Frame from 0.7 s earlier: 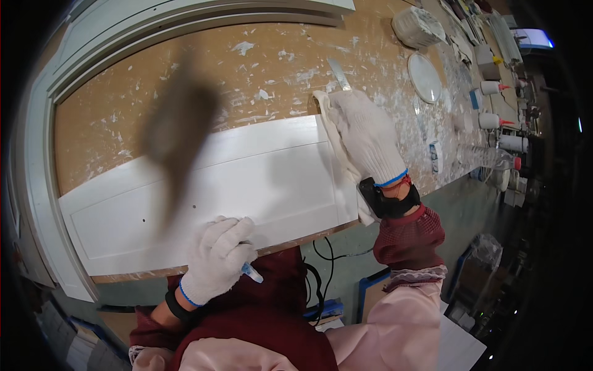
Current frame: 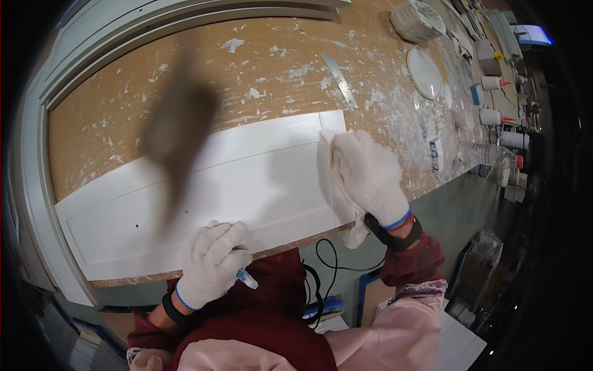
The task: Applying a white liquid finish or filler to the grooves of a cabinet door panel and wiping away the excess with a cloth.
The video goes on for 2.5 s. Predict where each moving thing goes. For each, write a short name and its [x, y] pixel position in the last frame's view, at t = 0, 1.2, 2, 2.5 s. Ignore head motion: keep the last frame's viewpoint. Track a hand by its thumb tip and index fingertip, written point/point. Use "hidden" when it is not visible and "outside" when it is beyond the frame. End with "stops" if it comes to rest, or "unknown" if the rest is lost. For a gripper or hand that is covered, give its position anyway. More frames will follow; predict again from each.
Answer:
off-white wiping cloth: [341, 190] [334, 205] [340, 187] [346, 176]
right hand: [337, 157]/[338, 149] [338, 196]/[336, 183] [334, 154]/[333, 146] [332, 121]/[335, 115]

